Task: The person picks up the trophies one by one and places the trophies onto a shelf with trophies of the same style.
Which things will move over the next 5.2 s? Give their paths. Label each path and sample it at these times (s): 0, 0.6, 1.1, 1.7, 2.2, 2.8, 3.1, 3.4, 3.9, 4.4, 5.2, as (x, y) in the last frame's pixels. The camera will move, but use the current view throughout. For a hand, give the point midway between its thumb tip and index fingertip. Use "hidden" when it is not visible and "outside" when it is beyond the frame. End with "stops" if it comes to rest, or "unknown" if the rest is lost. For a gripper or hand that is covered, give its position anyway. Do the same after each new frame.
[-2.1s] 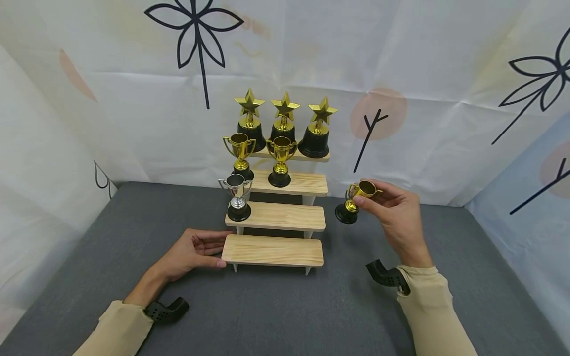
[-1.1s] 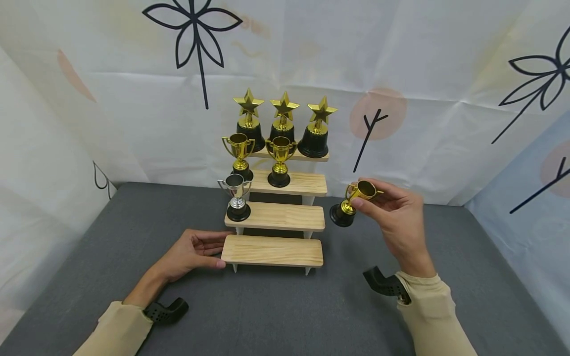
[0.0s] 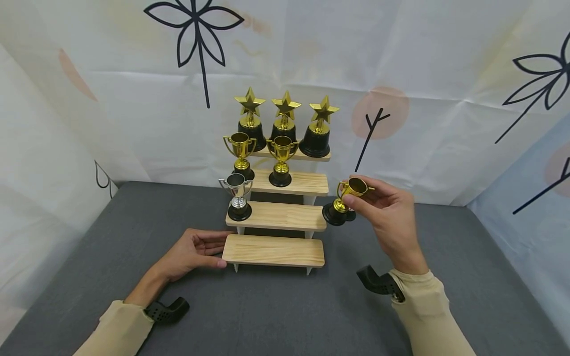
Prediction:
small gold cup trophy with black base: (342, 203) (333, 190) (326, 181) (322, 177) (320, 174) (319, 171) stops
right hand: (348, 189) (336, 175) (327, 167) (322, 163) (320, 158) (318, 155) (318, 155) (317, 155) (315, 159) (317, 158) (333, 165)

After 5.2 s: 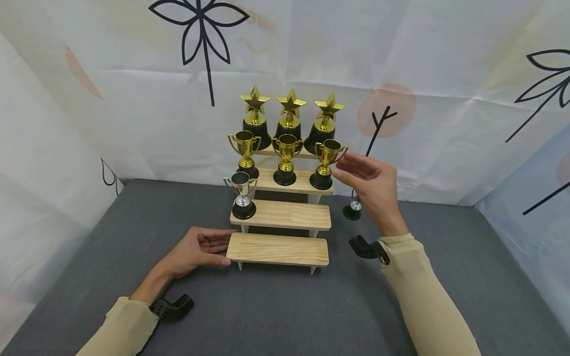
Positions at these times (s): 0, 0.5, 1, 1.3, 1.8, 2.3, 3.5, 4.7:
right hand: (339, 163) (344, 175) (347, 183) (348, 186) (350, 188) (358, 185) (373, 185) (362, 191)

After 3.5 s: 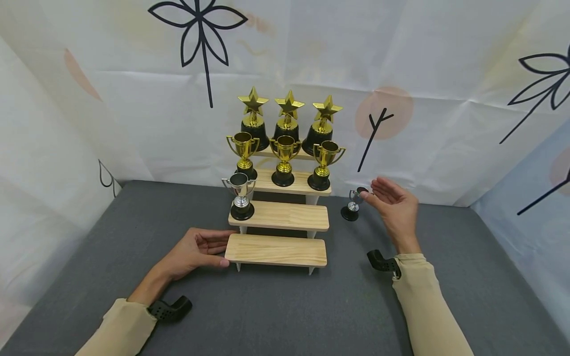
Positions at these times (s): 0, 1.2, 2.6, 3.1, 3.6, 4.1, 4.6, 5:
small silver cup trophy with black base: (354, 204) (355, 205) (354, 207) (356, 202) (360, 196) (363, 192) (363, 193) (356, 196)
right hand: (370, 185) (360, 191) (358, 195) (361, 191) (364, 184) (368, 181) (367, 181) (360, 185)

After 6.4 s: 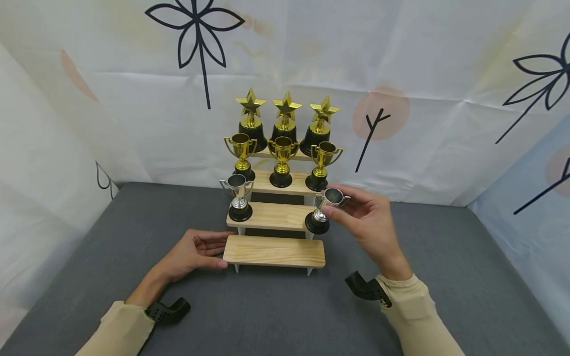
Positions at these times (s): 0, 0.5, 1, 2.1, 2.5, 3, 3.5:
small silver cup trophy with black base: (322, 211) (315, 212) (301, 207) (286, 204) (282, 203) (280, 202) (277, 202)
right hand: (326, 201) (316, 201) (302, 197) (283, 191) (279, 190) (274, 190) (273, 191)

